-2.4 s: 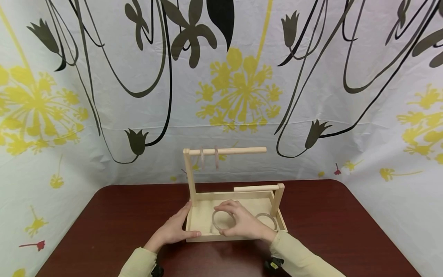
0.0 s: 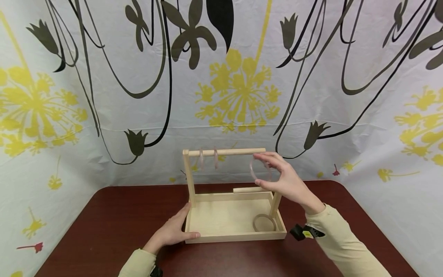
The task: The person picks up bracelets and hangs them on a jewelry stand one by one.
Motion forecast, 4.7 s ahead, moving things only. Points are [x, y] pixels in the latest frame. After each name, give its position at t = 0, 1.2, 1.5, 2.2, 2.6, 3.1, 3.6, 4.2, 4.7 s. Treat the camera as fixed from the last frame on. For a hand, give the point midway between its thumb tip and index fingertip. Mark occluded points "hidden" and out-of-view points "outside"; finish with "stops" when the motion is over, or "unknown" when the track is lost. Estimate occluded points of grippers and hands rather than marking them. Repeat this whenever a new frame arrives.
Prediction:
translucent pale pink bangle: [261, 170] [266, 153] [259, 154] [248, 155] [241, 156] [235, 157] [230, 158] stops
right hand: [258, 168] [265, 151] [259, 151] [248, 154] [243, 155] [238, 156] [234, 156] [239, 156] [249, 165]

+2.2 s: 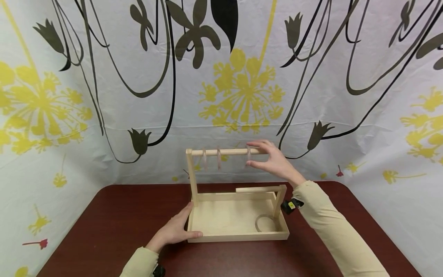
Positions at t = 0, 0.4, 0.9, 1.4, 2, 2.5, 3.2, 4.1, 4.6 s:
translucent pale pink bangle: [251, 155] [243, 156] [238, 157] [233, 158] stops
right hand: [251, 154] [246, 155] [241, 156] [237, 156] [242, 156] [252, 165] [258, 190] [261, 217] [261, 220]

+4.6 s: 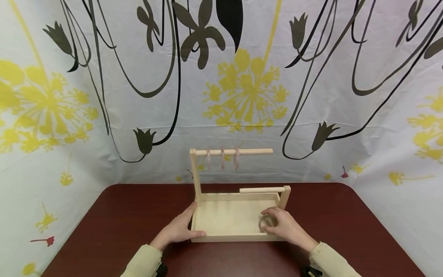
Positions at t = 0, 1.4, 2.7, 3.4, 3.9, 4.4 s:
translucent pale pink bangle: [269, 224] [262, 222] [242, 221] [239, 218] [235, 217] [235, 216]
right hand: [265, 220] [259, 220] [243, 220] [239, 218] [234, 217] [234, 216]

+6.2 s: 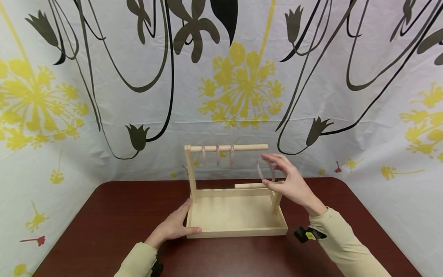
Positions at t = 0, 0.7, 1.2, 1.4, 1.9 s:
translucent pale pink bangle: [266, 170] [268, 151] [258, 152] [254, 153] [248, 153]
right hand: [266, 168] [269, 149] [258, 149] [255, 150] [251, 151]

